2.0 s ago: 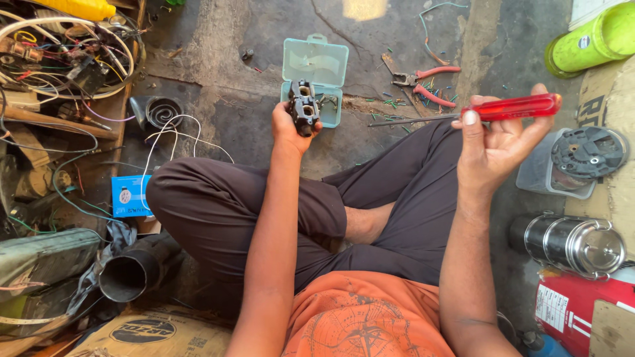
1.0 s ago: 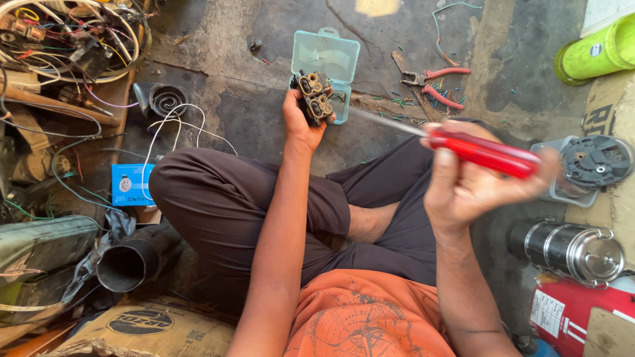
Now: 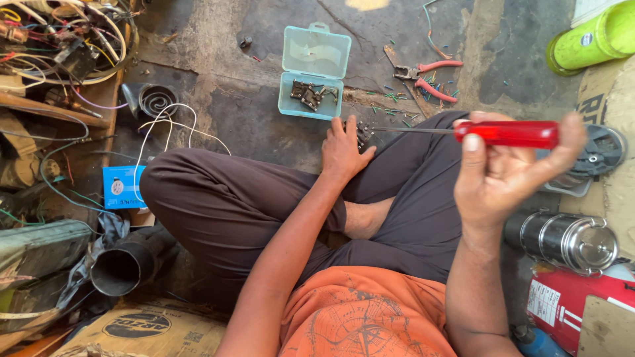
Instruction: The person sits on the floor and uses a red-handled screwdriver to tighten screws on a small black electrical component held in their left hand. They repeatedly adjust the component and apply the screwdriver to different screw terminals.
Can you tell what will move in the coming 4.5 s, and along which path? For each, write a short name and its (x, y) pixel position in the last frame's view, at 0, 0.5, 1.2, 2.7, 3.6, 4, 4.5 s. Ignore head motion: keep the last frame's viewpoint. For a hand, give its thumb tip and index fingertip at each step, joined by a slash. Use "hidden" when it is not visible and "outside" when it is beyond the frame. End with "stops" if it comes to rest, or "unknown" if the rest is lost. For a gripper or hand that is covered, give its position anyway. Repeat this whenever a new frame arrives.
red-handled screwdriver: (486, 132) (435, 121) (415, 95) (396, 75) (394, 65) (410, 66) (402, 62)
left hand: (369, 149)/(351, 116) (365, 131)/(358, 118) (370, 134)/(356, 121) stops
right hand: (474, 143)/(570, 130) (421, 127)/(480, 106) (416, 89)/(447, 65) (424, 34)/(397, 63) (419, 29)/(399, 41) (431, 23)/(414, 39) (433, 24)/(403, 39)

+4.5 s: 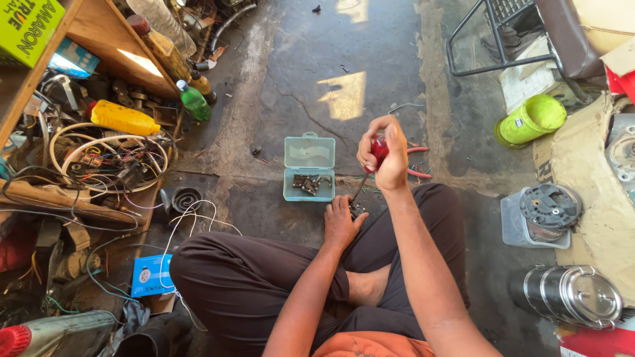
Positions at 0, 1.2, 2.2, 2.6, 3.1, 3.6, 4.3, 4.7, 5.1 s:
red-handled screwdriver: (378, 152) (371, 157) (361, 157) (374, 148) (372, 150) (376, 151) (383, 153) (379, 150) (373, 152)
left hand: (366, 214)/(350, 197) (366, 214)/(350, 198) (367, 213)/(350, 197) (367, 214)/(350, 197) (366, 216)/(349, 199) (367, 216)/(350, 198) (360, 225)/(351, 201) stops
right hand: (393, 126)/(376, 137) (382, 133)/(376, 134) (369, 135)/(363, 132) (392, 121)/(371, 133) (395, 122)/(367, 138) (402, 122)/(374, 139) (400, 130)/(386, 131) (405, 117)/(377, 132) (393, 125)/(375, 132)

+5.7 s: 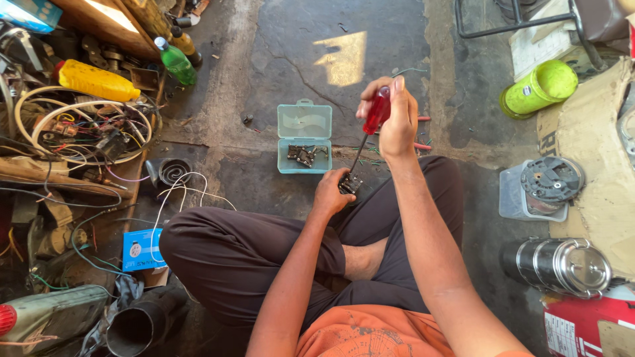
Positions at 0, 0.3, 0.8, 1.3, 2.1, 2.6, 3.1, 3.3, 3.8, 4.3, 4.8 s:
red-handled screwdriver: (375, 116) (377, 119) (375, 125) (374, 124) (408, 166) (405, 167) (391, 171) (392, 172) (388, 175) (386, 179) (388, 185)
right hand: (403, 80)/(371, 94) (401, 87)/(385, 92) (396, 92)/(386, 97) (401, 99)/(380, 100) (452, 155)/(402, 161) (446, 153)/(398, 162) (419, 159)/(395, 152) (423, 162)/(396, 155) (378, 154)/(388, 167) (396, 165)/(385, 173) (404, 167)/(394, 186)

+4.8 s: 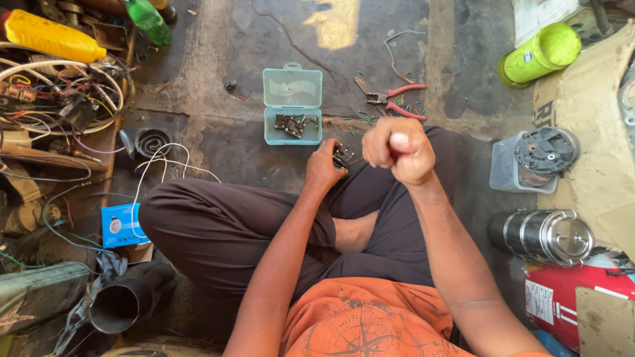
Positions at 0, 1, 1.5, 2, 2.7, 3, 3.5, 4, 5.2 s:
red-handled screwdriver: (382, 151) (383, 142) (381, 129) (382, 129) (386, 127) (367, 134) (369, 130) (368, 129) (383, 129)
right hand: (400, 131)/(388, 152) (398, 109)/(372, 133) (404, 98)/(379, 118) (414, 89)/(383, 116) (419, 101)/(384, 112) (391, 108)/(366, 130) (394, 107)/(370, 120) (395, 106)/(366, 120) (416, 99)/(374, 115)

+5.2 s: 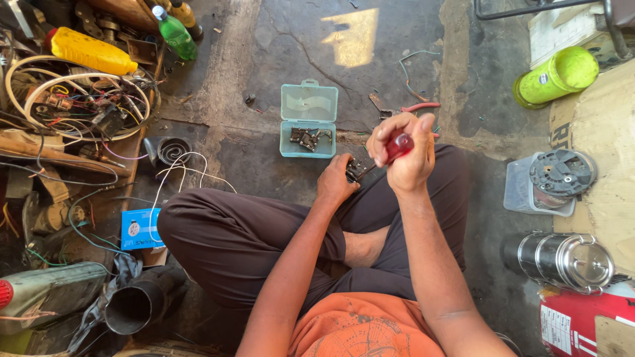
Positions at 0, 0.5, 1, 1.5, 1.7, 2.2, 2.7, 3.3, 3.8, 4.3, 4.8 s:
red-handled screwdriver: (397, 147) (397, 143) (396, 144) (395, 148) (389, 146) (392, 148) (421, 155) (418, 148) (402, 135) (390, 138) (387, 136)
left hand: (360, 186)/(351, 159) (359, 186)/(350, 159) (359, 185)/(350, 159) (358, 185)/(350, 159) (358, 185)/(350, 159) (361, 182)/(349, 158) (369, 178)/(357, 151) (364, 178)/(366, 165) (363, 179)/(363, 164) (366, 176)/(365, 165) (368, 172)/(363, 164)
right hand: (431, 119)/(388, 133) (431, 111)/(389, 130) (429, 114)/(388, 128) (431, 120)/(388, 130) (411, 132)/(396, 129) (419, 137)/(396, 131) (478, 149)/(417, 151) (470, 138)/(415, 139) (425, 112)/(411, 117) (412, 123)/(393, 126) (407, 112)/(390, 121)

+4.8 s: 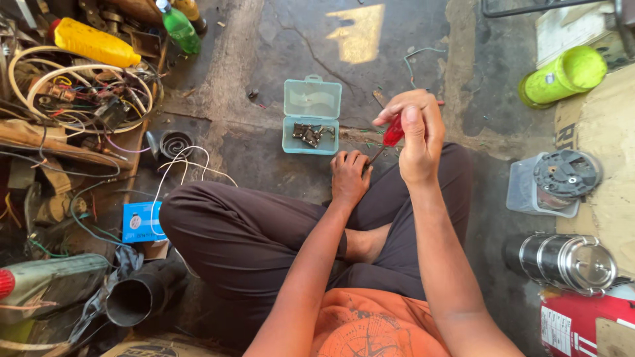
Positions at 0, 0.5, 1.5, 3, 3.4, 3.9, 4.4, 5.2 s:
red-handled screwdriver: (393, 132) (395, 136) (404, 127) (404, 124) (408, 127) (413, 120) stops
left hand: (370, 169)/(366, 161) (370, 169)/(367, 161) (370, 169)/(362, 148) (370, 167)/(366, 161) stops
right hand: (414, 108)/(396, 117) (417, 116)/(402, 120) (424, 102)/(408, 107) (429, 102)/(410, 106) (438, 104)/(409, 106) (434, 95)/(414, 99) (436, 104)/(415, 102) (448, 89)/(406, 104)

